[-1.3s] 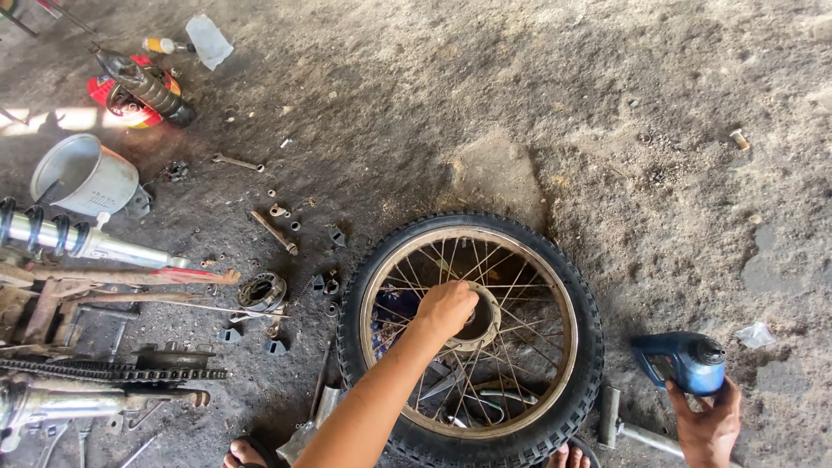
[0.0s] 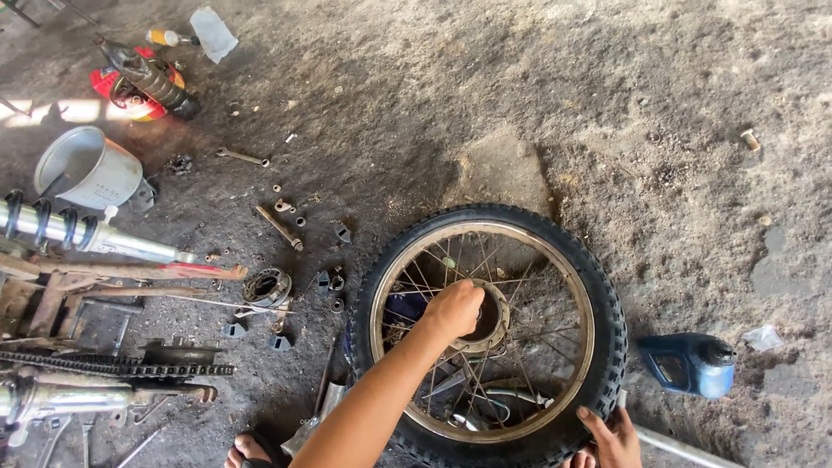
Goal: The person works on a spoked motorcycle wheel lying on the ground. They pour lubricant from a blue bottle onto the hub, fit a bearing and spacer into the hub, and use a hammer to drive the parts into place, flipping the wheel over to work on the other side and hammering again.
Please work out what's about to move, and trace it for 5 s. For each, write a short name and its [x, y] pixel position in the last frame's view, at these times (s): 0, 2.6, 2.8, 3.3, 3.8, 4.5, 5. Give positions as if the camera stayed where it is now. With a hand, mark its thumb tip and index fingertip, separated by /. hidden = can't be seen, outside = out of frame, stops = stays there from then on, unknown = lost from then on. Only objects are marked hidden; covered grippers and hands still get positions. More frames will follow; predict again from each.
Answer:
metal hammer: [657, 441] [657, 441] [657, 441] [643, 432] [642, 431] [566, 340] [507, 297]
cylindrical metal socket: hidden hidden [479, 409] [476, 300] [472, 305] stops
right hand: [584, 411]/[590, 401] [626, 426]/[639, 405] [626, 429]/[639, 407] [635, 437]/[645, 411] [637, 440]/[646, 416] [573, 382]/[572, 354] [533, 350]/[550, 298]

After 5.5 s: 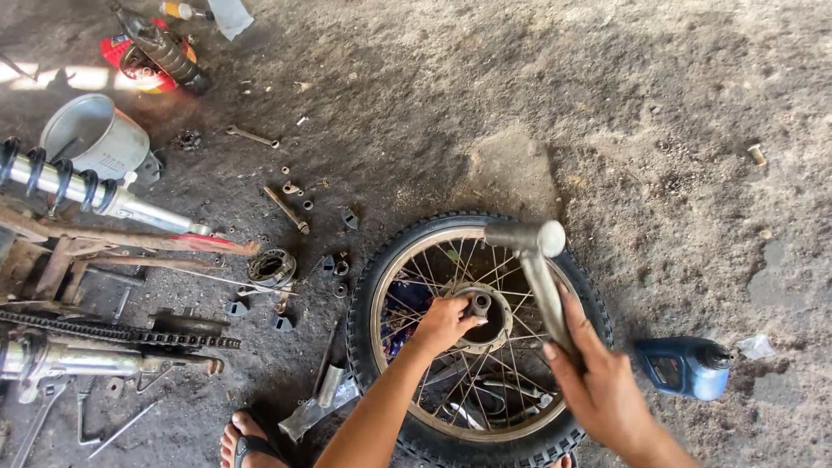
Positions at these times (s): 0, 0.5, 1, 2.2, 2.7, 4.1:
spoked motorcycle wheel: [478, 334] [478, 334] [478, 334] [478, 334] [478, 334] [498, 350]
metal hammer: [541, 279] [525, 278] [509, 289] [512, 305] [517, 309] [619, 365]
cylindrical metal socket: [478, 306] [477, 303] [481, 303] [475, 308] [477, 312] [496, 332]
left hand: [486, 320]/[476, 308] [480, 318]/[475, 306] [482, 321]/[472, 309] [480, 324]/[474, 303] [480, 325]/[476, 307] outside/[542, 447]
right hand: [548, 350]/[564, 288] [536, 350]/[548, 292] [528, 356]/[531, 296] [528, 365]/[535, 312] [533, 366]/[538, 311] [625, 428]/[640, 387]

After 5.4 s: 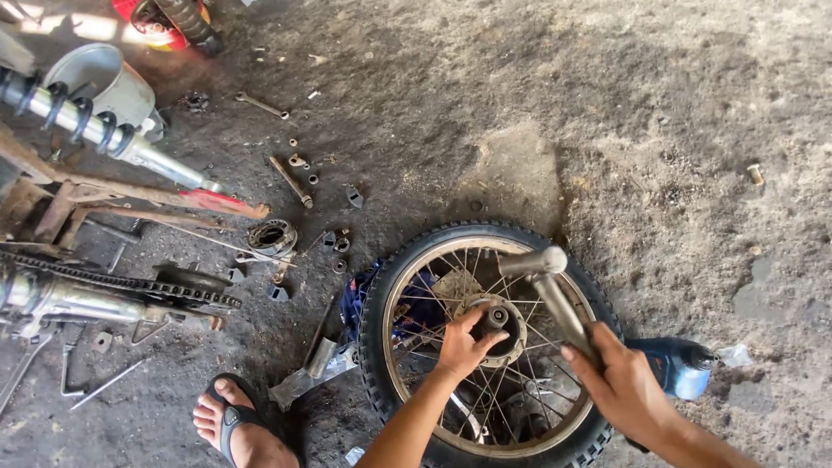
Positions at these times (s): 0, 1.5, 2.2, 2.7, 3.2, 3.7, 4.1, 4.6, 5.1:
metal hammer: [555, 296] [559, 305] [536, 323] [536, 316] [541, 325] [560, 313] [541, 303] [531, 304] [544, 294]
right hand: [567, 356]/[581, 357] [566, 353]/[575, 353] [558, 366]/[570, 377] [560, 359]/[570, 371] [560, 368]/[573, 381] [561, 358]/[571, 351] [559, 349]/[574, 363] [555, 351]/[567, 363] [560, 342]/[573, 353]

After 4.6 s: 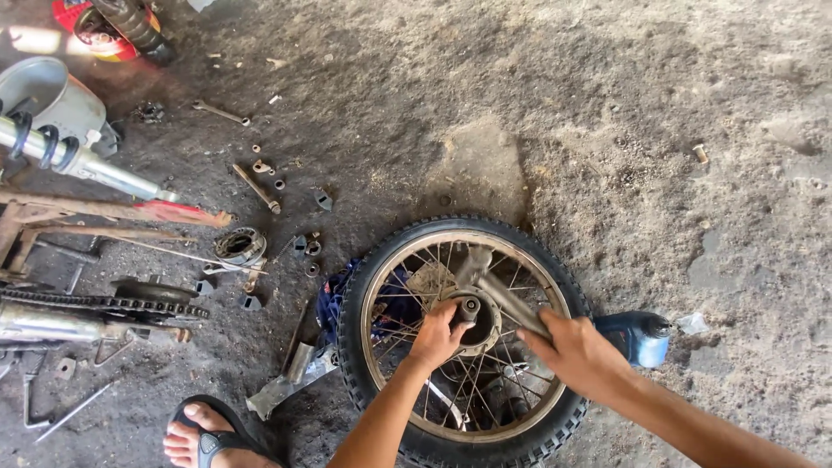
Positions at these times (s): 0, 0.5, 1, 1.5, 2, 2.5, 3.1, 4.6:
metal hammer: [502, 294] [513, 283] [516, 287] [517, 296] [507, 316] [507, 319] [506, 313] [519, 321]
cylindrical metal socket: [468, 311] [469, 309] [467, 313] [469, 312] [467, 315] [465, 318] [464, 319] [474, 330]
left hand: [471, 323]/[467, 303] [469, 325]/[467, 301] [469, 324]/[465, 301] [482, 332]/[470, 305] [477, 324]/[469, 306] [474, 326]/[468, 306] [472, 331]/[467, 303] [523, 442]/[526, 427]
right hand: [527, 337]/[539, 347] [531, 328]/[544, 337] [529, 333]/[540, 340] [533, 340]/[540, 337] [532, 346]/[536, 343] [528, 357]/[539, 358] [528, 350]/[541, 357] [551, 360]/[566, 361]

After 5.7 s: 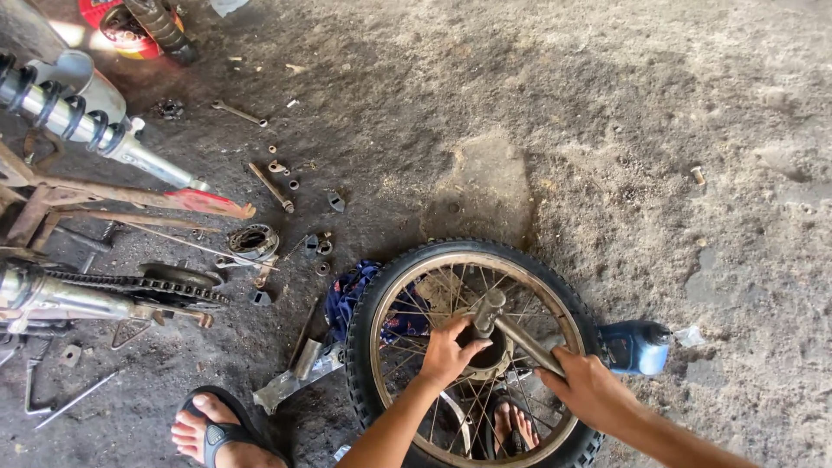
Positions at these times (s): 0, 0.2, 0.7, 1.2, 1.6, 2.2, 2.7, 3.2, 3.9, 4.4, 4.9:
metal hammer: [519, 335] [517, 315] [524, 303] [531, 298] [534, 289] [525, 304] [523, 339] [513, 323] [522, 342] [523, 299] [521, 341]
right hand: [544, 375]/[553, 377] [542, 357]/[552, 361] [546, 348]/[556, 357] [551, 345]/[563, 353] [554, 340]/[567, 343] [538, 352]/[545, 348] [547, 377]/[556, 374] [536, 362]/[548, 367] [548, 386]/[558, 389] [539, 344]/[547, 348] [548, 378]/[555, 374]

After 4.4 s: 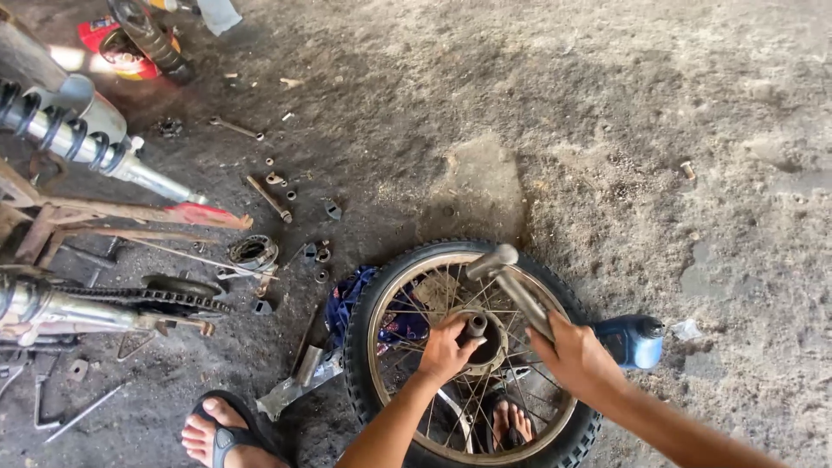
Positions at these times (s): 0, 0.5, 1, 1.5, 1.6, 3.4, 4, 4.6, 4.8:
spoked motorcycle wheel: [474, 358] [474, 358] [474, 358] [474, 358] [474, 358] [484, 337] [498, 253] [459, 202] [457, 198]
metal hammer: [519, 294] [519, 337] [518, 293] [514, 335] [510, 325] hidden hidden hidden hidden
metal axle rod: hidden hidden hidden hidden hidden hidden [485, 284] [464, 257] [468, 257]
right hand: [535, 338]/[544, 342] [547, 371]/[554, 368] [538, 339]/[550, 342] [542, 370]/[551, 371] [534, 358]/[545, 358] [592, 386]/[575, 390] [508, 281]/[507, 271] [478, 278]/[485, 289] [487, 285]/[491, 293]

